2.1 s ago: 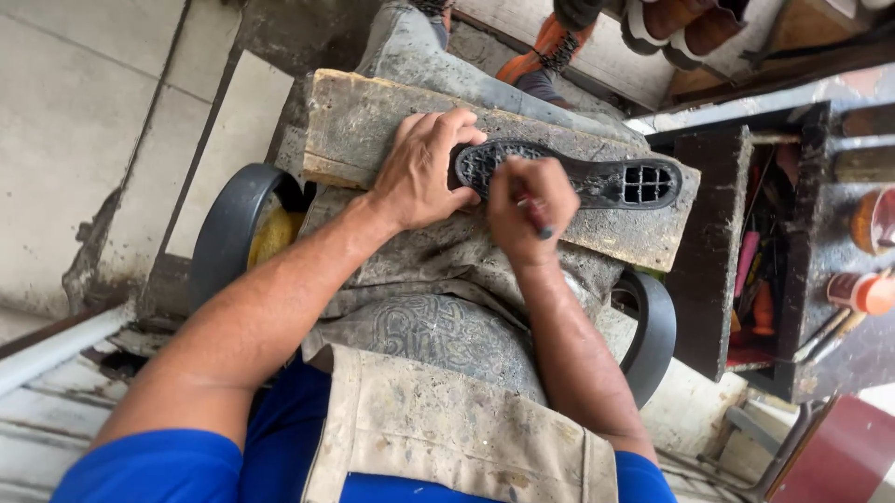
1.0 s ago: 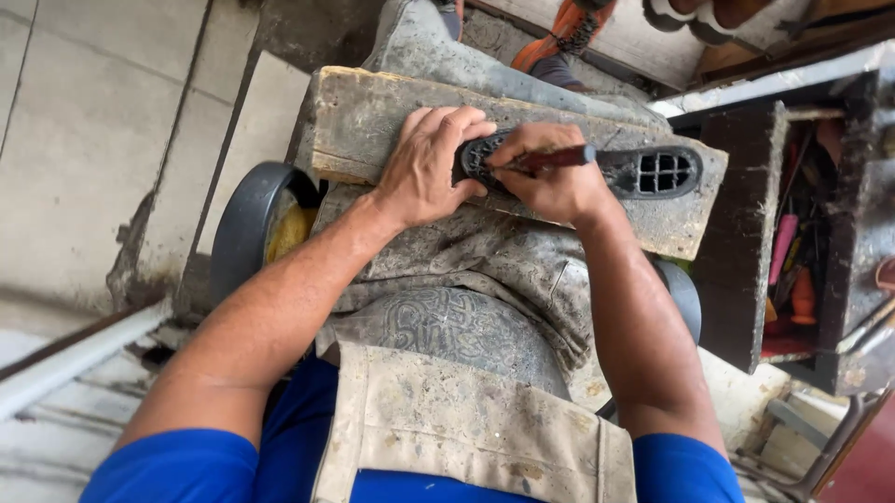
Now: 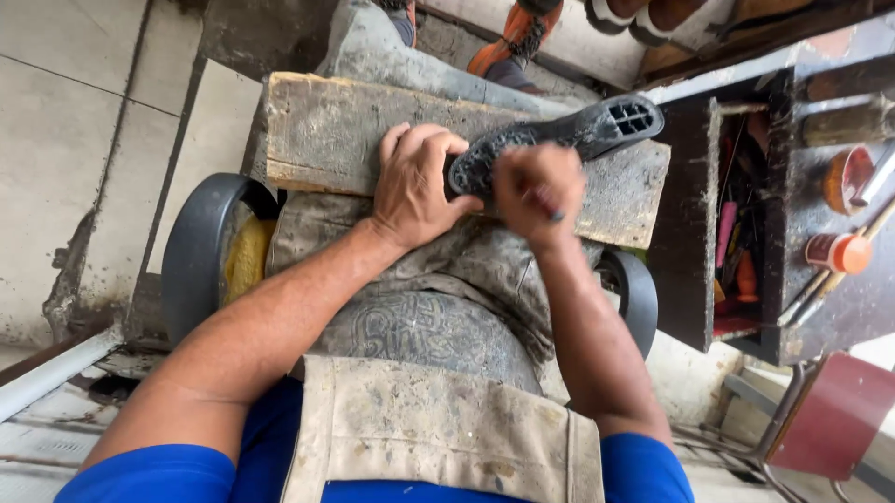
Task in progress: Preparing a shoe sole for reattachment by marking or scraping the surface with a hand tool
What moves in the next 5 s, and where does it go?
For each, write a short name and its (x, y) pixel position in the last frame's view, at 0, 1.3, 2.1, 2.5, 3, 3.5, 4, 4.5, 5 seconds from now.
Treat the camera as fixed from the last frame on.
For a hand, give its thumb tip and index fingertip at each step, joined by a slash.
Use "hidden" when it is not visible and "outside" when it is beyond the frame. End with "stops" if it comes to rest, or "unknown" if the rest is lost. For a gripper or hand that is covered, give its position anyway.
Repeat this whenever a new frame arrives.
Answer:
black rubber shoe sole: (559, 140) (556, 162) (560, 145) (559, 156) (563, 160) (533, 121) (517, 125) (510, 134) (512, 131)
red-handled scraping knife: (543, 204) (504, 248) (546, 205) (506, 221) (531, 225) (637, 144) (553, 166) (537, 192) (533, 203)
left hand: (492, 212)/(458, 150) (482, 199)/(456, 154) (492, 208)/(457, 155) (493, 209)/(455, 156) (490, 208)/(456, 160) (480, 203)/(466, 189) (487, 226)/(473, 176) (488, 237)/(467, 119) (481, 236)/(465, 115)
right hand: (498, 167)/(499, 181) (497, 186)/(494, 209) (504, 163)/(503, 167) (486, 172)/(480, 182) (493, 209)/(498, 208) (593, 161)/(601, 165) (511, 150)/(520, 139) (505, 161)/(505, 159) (494, 172)/(493, 175)

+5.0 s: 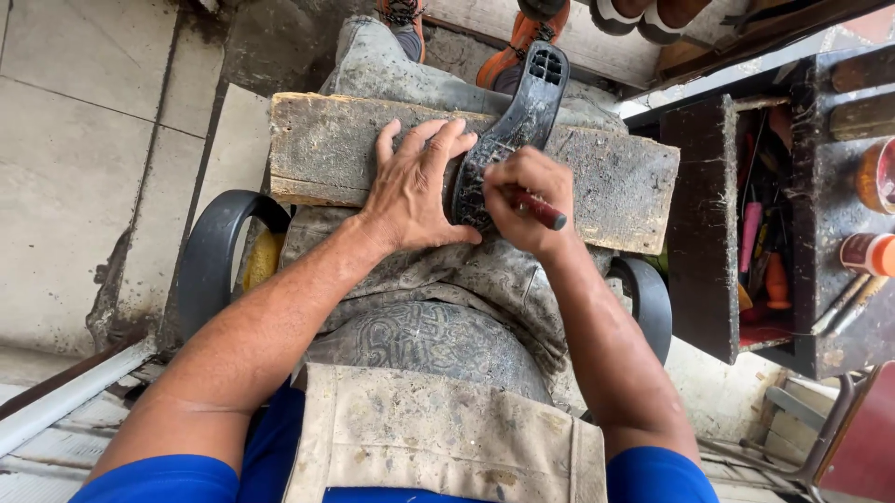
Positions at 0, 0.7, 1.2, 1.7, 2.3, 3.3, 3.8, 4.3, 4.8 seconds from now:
red-handled scraping knife: (534, 207) (542, 203) (556, 186) (563, 175) (561, 177) (545, 172) (567, 210) (537, 244) (547, 239)
left hand: (483, 242)/(461, 123) (486, 238)/(465, 139) (480, 240)/(464, 143) (480, 239)/(464, 144) (478, 243)/(466, 148) (478, 240)/(467, 143) (476, 235)/(474, 144) stops
right hand: (494, 178)/(492, 180) (489, 203)/(492, 206) (507, 159)/(510, 162) (512, 147)/(509, 156) (524, 138)/(524, 142) (502, 172)/(506, 184) (516, 201)/(514, 203) (507, 203)/(502, 219) (479, 246)/(480, 251)

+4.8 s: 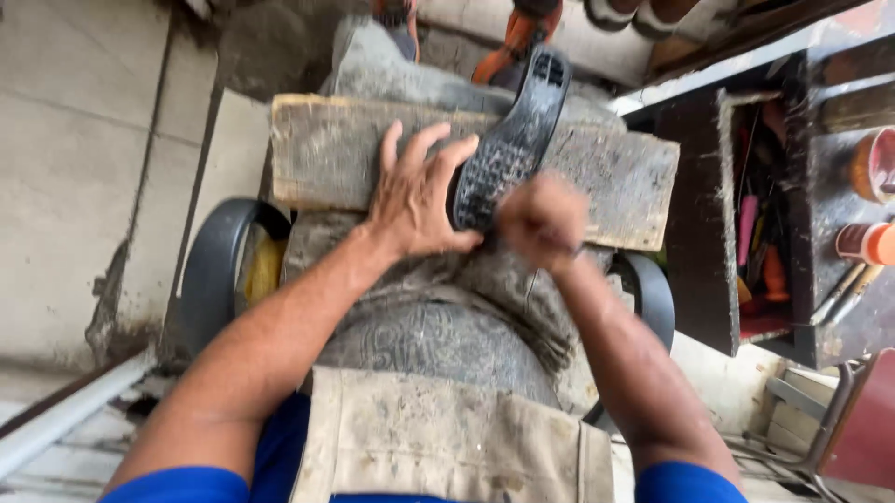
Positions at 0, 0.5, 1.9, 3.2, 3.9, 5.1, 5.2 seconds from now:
black rubber shoe sole: (512, 142) (512, 149) (506, 173) (501, 168) (503, 170) (505, 179) (502, 185)
red-handled scraping knife: (548, 238) (594, 165) (561, 105) (537, 220) (555, 138) (588, 154) (574, 140)
left hand: (482, 236)/(473, 142) (496, 244)/(483, 193) (496, 223)/(488, 87) (505, 219)/(486, 90) (494, 222)/(487, 87) (549, 42)/(528, 74) (543, 41)/(532, 66)
right hand: (480, 246)/(482, 251) (545, 142)/(562, 137) (514, 127)/(518, 116) (504, 183)/(510, 206) (518, 135)/(523, 138) (528, 150)/(540, 144) (519, 132)/(526, 125)

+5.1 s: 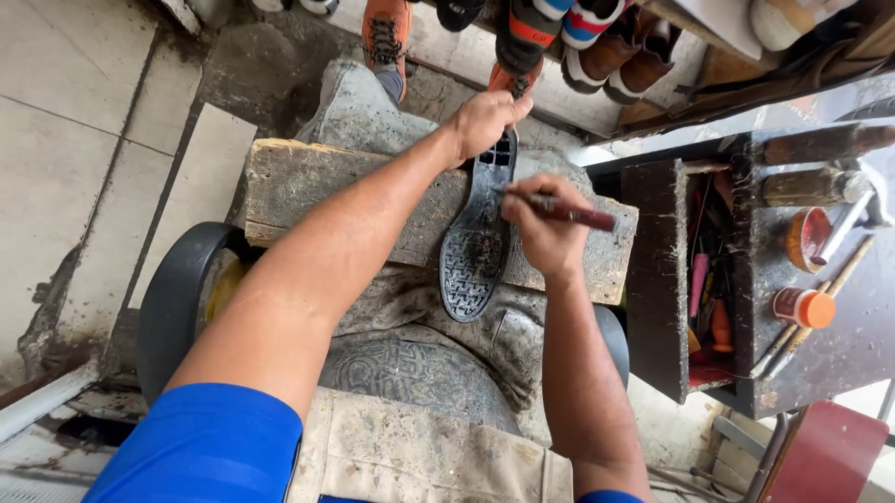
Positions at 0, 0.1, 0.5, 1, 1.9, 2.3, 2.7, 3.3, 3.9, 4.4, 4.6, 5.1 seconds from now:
black rubber shoe sole: (481, 221) (478, 226) (477, 225) (474, 232) (467, 227) (499, 196) (460, 232) (460, 248) (460, 236) (463, 238) (475, 225) (475, 225)
red-handled scraping knife: (559, 210) (548, 195) (529, 188) (526, 196) (501, 257) (605, 325) (561, 256) (518, 268) (497, 261) (508, 262) (494, 263) (490, 276)
left hand: (530, 100)/(509, 126) (524, 99)/(513, 119) (515, 94)/(511, 126) (510, 101)/(499, 125) (513, 106)/(502, 122) (498, 71)/(498, 81) (413, 261)/(390, 213) (422, 327)/(405, 264) (423, 313)/(403, 268) (429, 311)/(404, 277) stops
right hand: (505, 200)/(516, 197) (497, 182)/(505, 176) (480, 182)/(490, 178) (478, 186)/(488, 184) (448, 258)/(457, 258) (534, 318)/(546, 313) (526, 232)/(527, 224) (472, 248)/(481, 244) (459, 248)/(459, 244) (472, 237)/(472, 233) (465, 247)/(462, 241) (457, 248)/(456, 247)

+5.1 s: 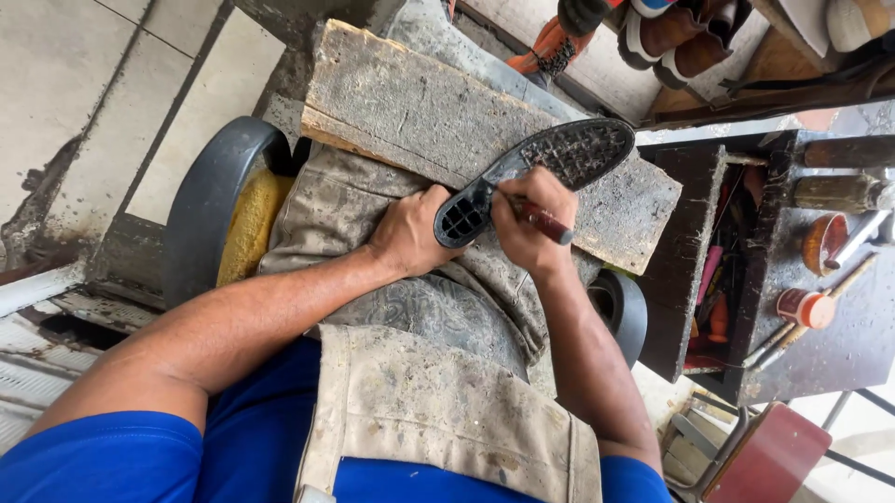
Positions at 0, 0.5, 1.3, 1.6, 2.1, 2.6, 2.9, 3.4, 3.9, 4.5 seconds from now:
red-handled scraping knife: (538, 219) (512, 259) (522, 243) (528, 227) (533, 235) (588, 210) (570, 225) (535, 259) (524, 267) (564, 205)
right hand: (509, 186)/(510, 185) (483, 212)/(490, 220) (472, 216)/(479, 223) (484, 210)/(487, 208) (509, 188)/(508, 197) (585, 150)/(584, 177) (549, 173)/(554, 199) (512, 204)/(510, 208) (506, 210)/(507, 230) (513, 182)/(516, 188)

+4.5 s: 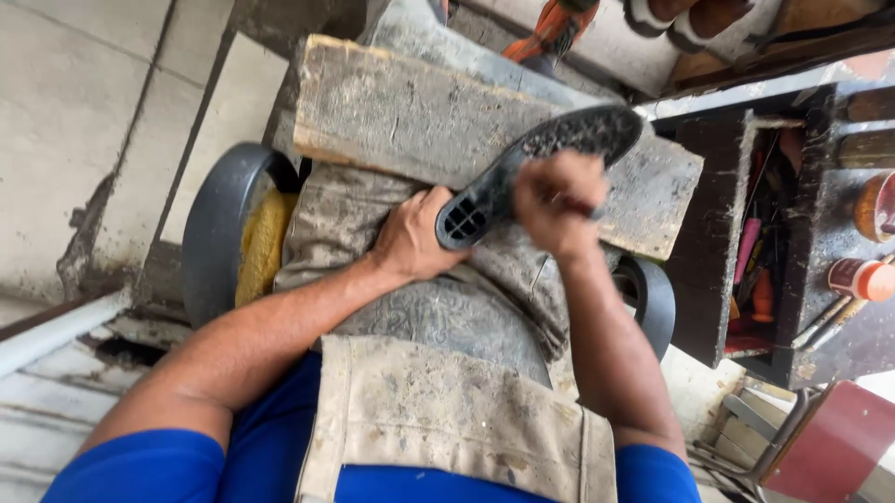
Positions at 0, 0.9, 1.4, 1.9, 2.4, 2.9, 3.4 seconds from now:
black rubber shoe sole: (529, 159) (589, 144) (587, 134) (587, 128) (588, 129) (594, 127) (599, 127)
red-handled scraping knife: (571, 201) (647, 196) (602, 187) (611, 180) (613, 174) (612, 166) (611, 153)
left hand: (473, 251)/(447, 217) (541, 205)/(518, 154) (531, 189)/(512, 142) (531, 186)/(513, 144) (525, 182)/(515, 144) stops
right hand: (515, 181)/(519, 188) (592, 163)/(609, 155) (555, 149)/(569, 149) (561, 142)/(569, 151) (546, 142)/(557, 149) (527, 164)/(547, 162) (525, 164)/(542, 157)

